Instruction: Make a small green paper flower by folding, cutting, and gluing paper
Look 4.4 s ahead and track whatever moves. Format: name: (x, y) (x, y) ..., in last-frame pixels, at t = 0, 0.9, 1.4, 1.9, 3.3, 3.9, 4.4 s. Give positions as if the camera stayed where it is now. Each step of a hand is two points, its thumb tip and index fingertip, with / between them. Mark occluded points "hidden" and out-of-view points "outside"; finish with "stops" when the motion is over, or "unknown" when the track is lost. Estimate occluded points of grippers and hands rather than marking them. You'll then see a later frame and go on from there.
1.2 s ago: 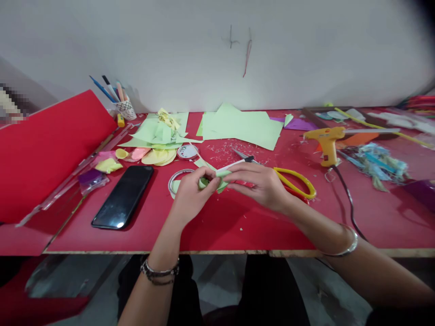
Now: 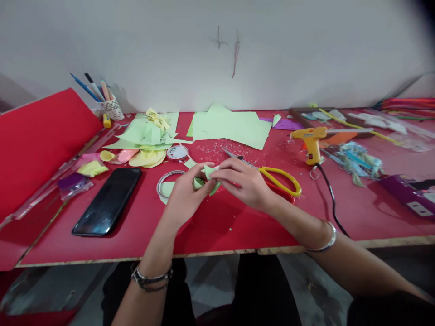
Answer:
left hand: (215, 180)/(214, 171) (211, 176)/(211, 166) (214, 175)/(215, 168) (209, 174)/(215, 163) (217, 185)/(219, 173) (217, 182)/(217, 182) (219, 187)/(209, 153)
right hand: (222, 180)/(209, 178) (215, 183)/(206, 169) (216, 186)/(208, 175) (221, 179)/(216, 180) (222, 183)/(213, 181) (226, 179)/(216, 177) (220, 181)/(210, 164)

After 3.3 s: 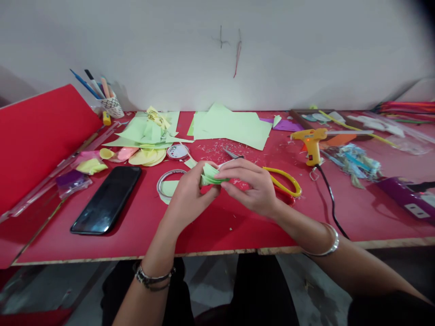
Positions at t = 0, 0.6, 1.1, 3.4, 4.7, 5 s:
rolled green paper flower bud: (205, 179) (206, 179) (205, 178) (186, 201) (207, 180) (207, 179)
light green paper petal: (213, 174) (215, 173) (217, 169) (237, 151) (217, 173) (214, 174)
left hand: (218, 184)/(220, 172) (218, 181)/(218, 182) (220, 186)/(210, 153) (187, 227)/(183, 197) (216, 184)/(214, 182) (214, 184)/(209, 184)
right hand: (223, 183)/(215, 180) (228, 178)/(217, 176) (222, 180)/(212, 164) (241, 150)/(238, 149) (224, 174)/(223, 173) (221, 178)/(217, 177)

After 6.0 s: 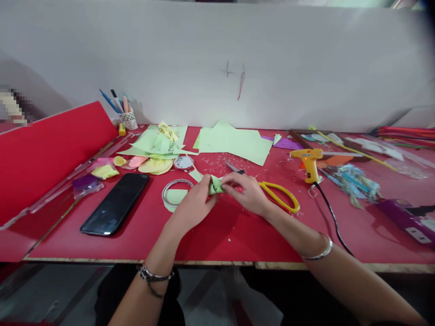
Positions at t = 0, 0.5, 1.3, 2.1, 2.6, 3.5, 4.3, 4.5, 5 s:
rolled green paper flower bud: (212, 188) (212, 188) (209, 188) (206, 191) (202, 192) (209, 201) (210, 193) stops
light green paper petal: (217, 185) (218, 184) (217, 186) (218, 185) (217, 184) (220, 196) (222, 187) (220, 190) (216, 194)
left hand: (217, 193)/(214, 192) (211, 193)/(213, 188) (204, 193)/(211, 183) (219, 190)/(218, 190) (215, 189)/(210, 200) (224, 204)/(219, 208) (221, 197)/(220, 196) (221, 198)/(221, 196) (216, 199)/(217, 199)
right hand: (223, 187)/(220, 187) (221, 190)/(214, 184) (220, 191)/(211, 179) (221, 195)/(216, 175) (222, 192)/(222, 182) (222, 199)/(217, 195) (228, 190)/(227, 189) (227, 190)/(223, 191) (225, 197)/(222, 200)

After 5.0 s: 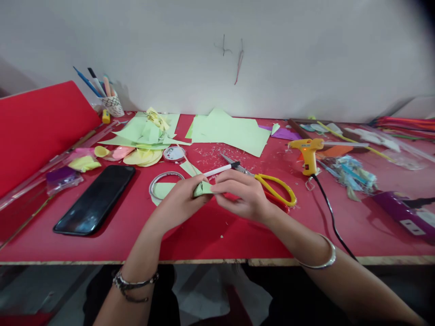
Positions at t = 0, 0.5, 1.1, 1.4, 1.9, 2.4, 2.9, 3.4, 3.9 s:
rolled green paper flower bud: (199, 190) (199, 191) (199, 191) (200, 192) (206, 195) (207, 193) (219, 201) (225, 208) (230, 209)
left hand: (208, 194)/(209, 194) (206, 196)/(208, 193) (213, 195)/(214, 192) (215, 197)/(217, 193) (213, 197)/(218, 192) (212, 197)/(215, 193) (226, 204)/(232, 190) (230, 213)/(231, 191) (228, 214)/(238, 187)
right hand: (217, 192)/(212, 196) (218, 192)/(213, 196) (221, 193)/(216, 194) (221, 193)/(216, 194) (219, 191)/(213, 194) (216, 191)/(211, 193) (227, 201)/(226, 202) (229, 222)/(228, 203) (233, 214)/(227, 206)

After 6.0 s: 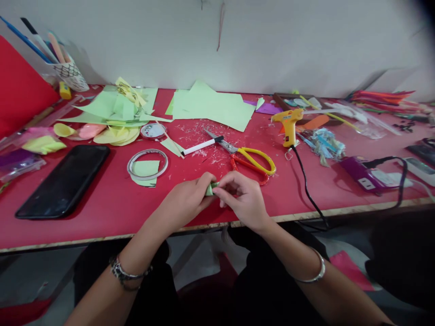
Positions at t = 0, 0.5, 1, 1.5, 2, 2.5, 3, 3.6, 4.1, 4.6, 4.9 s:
left hand: (215, 194)/(212, 190) (207, 193)/(208, 193) (207, 196)/(204, 196) (207, 196)/(206, 195) (214, 200)/(209, 197) (213, 196)/(210, 193) (213, 196)/(211, 192) (214, 196)/(213, 192) (216, 195)/(217, 188) (224, 198)/(222, 189) (225, 197)/(227, 188)
right hand: (214, 190)/(220, 191) (217, 193)/(213, 192) (218, 199)/(212, 198) (219, 195)/(214, 197) (221, 194)/(219, 197) (218, 194)/(214, 195) (218, 194)/(217, 197) (221, 191)/(219, 191) (224, 196)/(221, 185) (212, 204)/(218, 168) (214, 198)/(215, 168)

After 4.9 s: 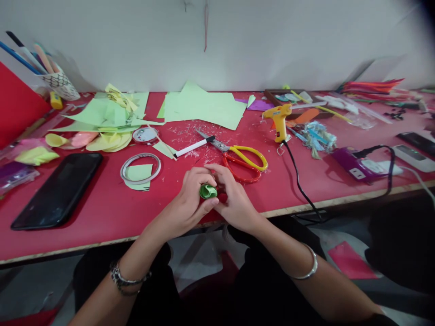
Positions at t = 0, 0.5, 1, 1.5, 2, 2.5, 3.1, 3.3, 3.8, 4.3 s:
rolled green paper flower bud: (208, 191) (214, 182) (210, 180) (209, 181) (209, 182) (210, 180) (208, 181) (208, 181) (208, 183) (210, 184)
left hand: (215, 197)/(216, 188) (201, 184)/(205, 180) (203, 182)/(204, 183) (202, 181)/(202, 181) (202, 184)/(203, 183) (204, 186)/(206, 183) (203, 184)/(204, 184) (202, 184)/(203, 186) (200, 185)/(201, 189) (202, 187)/(202, 190)
right hand: (206, 198)/(204, 168) (209, 192)/(201, 186) (206, 189)/(202, 182) (204, 190)/(202, 177) (205, 189)/(202, 172) (211, 188)/(203, 168) (210, 189)/(201, 174) (209, 189)/(201, 175) (206, 191)/(200, 183) (210, 189)/(203, 188)

